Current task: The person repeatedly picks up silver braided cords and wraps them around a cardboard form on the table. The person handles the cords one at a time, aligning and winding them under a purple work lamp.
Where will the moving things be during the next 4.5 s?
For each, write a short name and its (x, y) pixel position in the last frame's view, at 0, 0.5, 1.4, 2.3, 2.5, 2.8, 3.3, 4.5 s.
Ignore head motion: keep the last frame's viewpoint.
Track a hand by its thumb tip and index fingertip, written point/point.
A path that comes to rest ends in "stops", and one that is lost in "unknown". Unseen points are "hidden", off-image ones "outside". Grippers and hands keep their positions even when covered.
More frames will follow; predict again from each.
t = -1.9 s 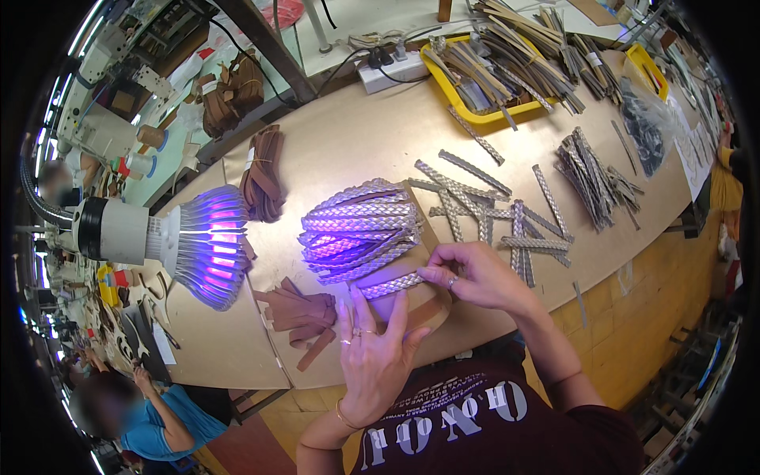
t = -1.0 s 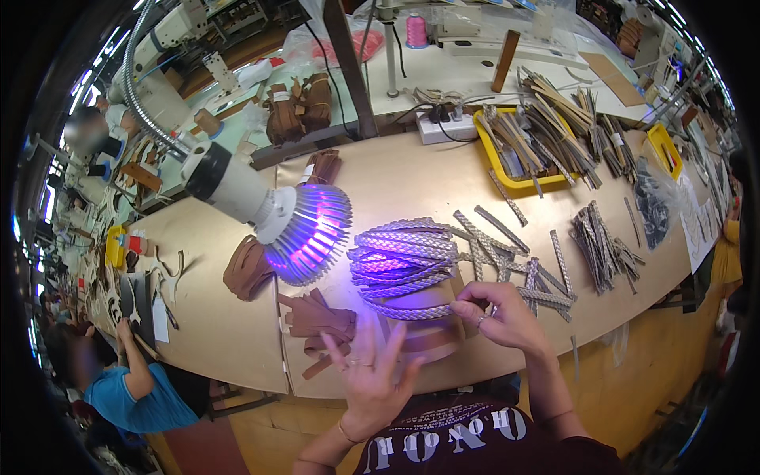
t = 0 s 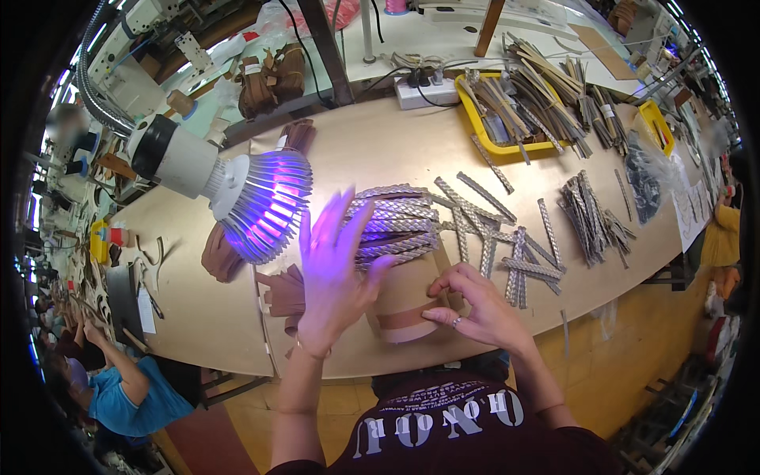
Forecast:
silver braided cord: (550, 232) (550, 232) (548, 229) (555, 231) (516, 285) (493, 316) (471, 334) (456, 336)
brown backing strip: (407, 317) (390, 308) (396, 281) stops
left hand: (391, 258)/(366, 210) (369, 310)/(361, 311) (350, 322)/(345, 313) (495, 348)/(501, 321) (501, 313)/(502, 281) (488, 319)/(494, 297) (472, 346)/(481, 326) (479, 368)/(483, 333)
right hand: (429, 317)/(437, 297) (410, 302)/(417, 288) (546, 249)/(550, 250) (549, 240)/(557, 221) (515, 297)/(527, 261) (497, 336)/(508, 299) (497, 325)/(500, 323) (499, 328)/(500, 325)

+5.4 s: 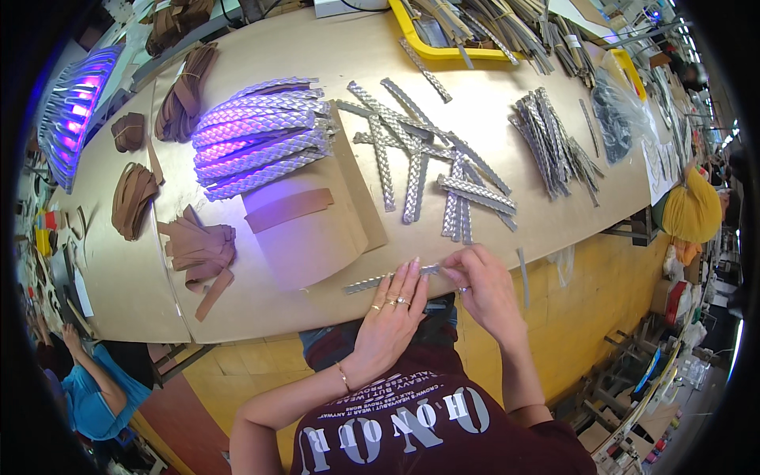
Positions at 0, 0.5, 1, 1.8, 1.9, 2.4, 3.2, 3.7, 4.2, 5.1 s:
silver braided cord: (387, 279) (387, 279) (385, 279) (386, 279) (385, 280) (391, 270) (399, 267) stops
right hand: (447, 272)/(450, 263) (440, 268)/(440, 262) (436, 277)/(438, 267) (435, 275)/(445, 273) (433, 275)/(442, 275) (431, 264)/(436, 247) (429, 270)/(427, 257) (431, 259)/(439, 258) (430, 254)/(439, 253) (437, 275)/(420, 254)

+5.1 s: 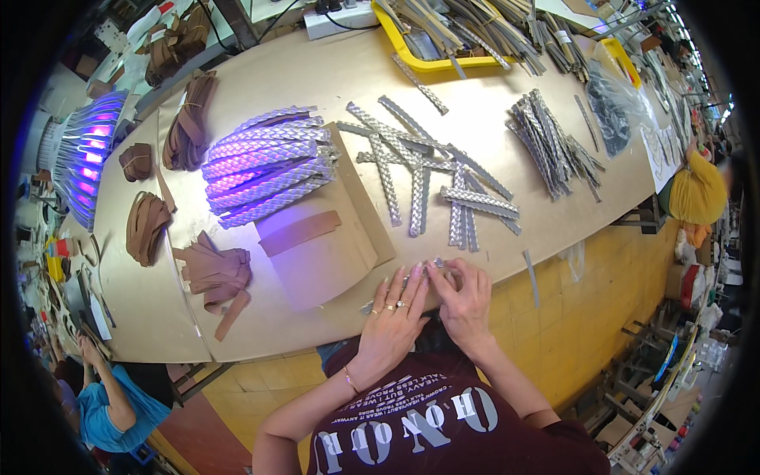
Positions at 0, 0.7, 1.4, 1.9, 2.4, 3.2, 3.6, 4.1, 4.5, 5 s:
silver braided cord: (410, 275) (406, 277) (382, 238) (298, 212) (316, 172) (351, 264) (368, 211) (388, 191) (330, 241) (323, 239)
brown backing strip: (300, 233) (300, 233) (300, 233) (300, 233) (300, 233) (300, 233) (316, 240) (302, 242) (305, 243) hidden
left hand: (423, 322)/(424, 278) (382, 329)/(369, 300) outside unknown
right hand: (447, 283)/(429, 264) (455, 278)/(449, 249) (388, 249)/(395, 247) (310, 221)/(318, 210) (292, 175)/(353, 81) (353, 263)/(366, 245) (348, 227)/(362, 206) (377, 216)/(393, 192) (317, 238)/(343, 237) (310, 237)/(333, 229)

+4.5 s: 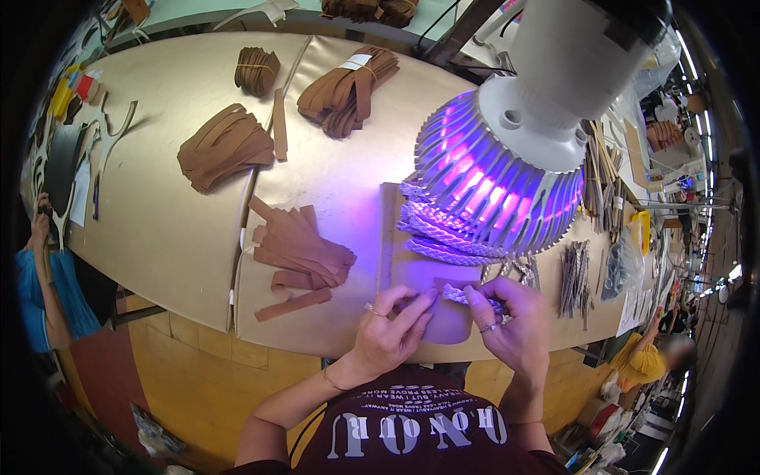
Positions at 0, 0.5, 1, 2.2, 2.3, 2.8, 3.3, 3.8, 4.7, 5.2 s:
silver braided cord: (473, 298) (461, 291) (463, 291) (453, 291) (449, 290) (456, 292) (449, 287) (452, 288) (460, 303) (457, 299)
left hand: (428, 312)/(433, 291) (427, 314)/(433, 292) (424, 315)/(434, 295) (431, 303)/(431, 288) (430, 303)/(432, 287) (423, 286)/(425, 285) (408, 290)/(400, 276) (437, 331)/(434, 296) (452, 349)/(451, 308) (453, 345)/(447, 304)
right hand: (468, 293)/(480, 298) (455, 286)/(468, 286) (454, 285)/(468, 288) (458, 288)/(464, 288) (456, 288)/(463, 287) (452, 286)/(470, 287) (460, 284)/(476, 287) (459, 284)/(473, 286) (478, 298)/(485, 309) (475, 291)/(484, 301)

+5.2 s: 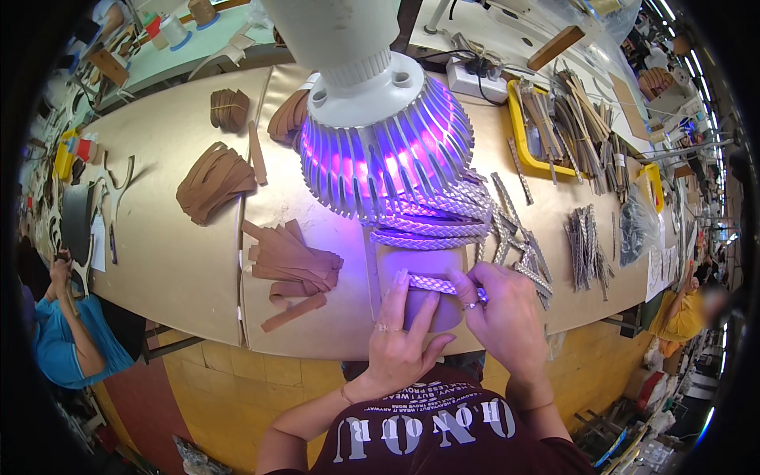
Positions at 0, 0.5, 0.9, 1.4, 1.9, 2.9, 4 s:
silver braided cord: (443, 286) (445, 285) (447, 283) (446, 282) (435, 283) (429, 279) (425, 278)
left hand: (451, 334)/(435, 293) (458, 336)/(437, 291) (460, 339)/(437, 291) (462, 338)/(437, 290) (458, 339)/(431, 293) (446, 333)/(429, 288) (447, 331)/(419, 288)
right hand: (455, 276)/(471, 285) (459, 291)/(463, 271) (460, 282)/(468, 275) (459, 279)/(468, 273) (452, 279)/(464, 277) (465, 272)/(475, 279) (456, 266)/(462, 275)

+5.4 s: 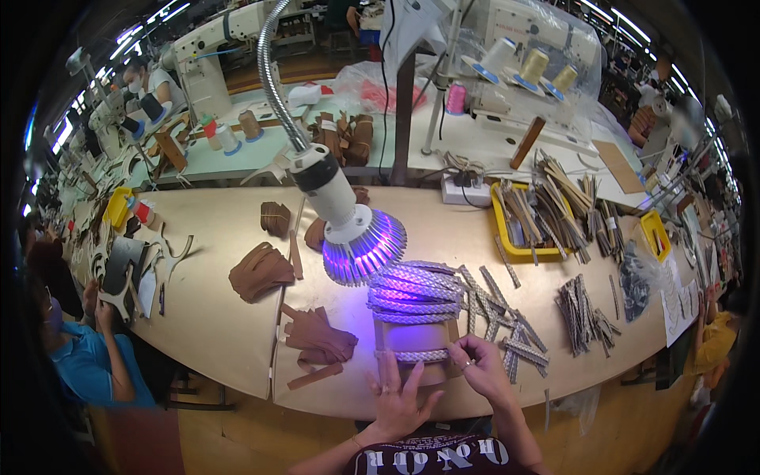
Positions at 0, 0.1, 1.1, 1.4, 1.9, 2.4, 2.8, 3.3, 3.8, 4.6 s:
silver braided cord: (414, 355) (415, 344) (379, 352) (383, 350) (403, 311) hidden hidden hidden hidden hidden
brown backing strip: (315, 376) (315, 376) (315, 376) (315, 376) (315, 376) (315, 376) (315, 376) (320, 375) (324, 374) (398, 345)
left hand: (440, 393)/(419, 362) (437, 391)/(412, 365) (418, 410)/(396, 392) (372, 359)/(360, 337) (374, 325)/(378, 300) (432, 308)/(417, 263) (345, 349)/(343, 337) (348, 349)/(348, 336) (315, 360)/(311, 354) (389, 364)/(377, 342)
right hand: (447, 347)/(450, 354) (454, 336)/(456, 342) (473, 370)/(484, 378) (479, 368)/(488, 377) (480, 367)/(488, 376) (488, 362)/(494, 373) (484, 365)/(496, 370) (417, 379)/(438, 378) (419, 375)/(440, 377) (391, 399)/(398, 363)

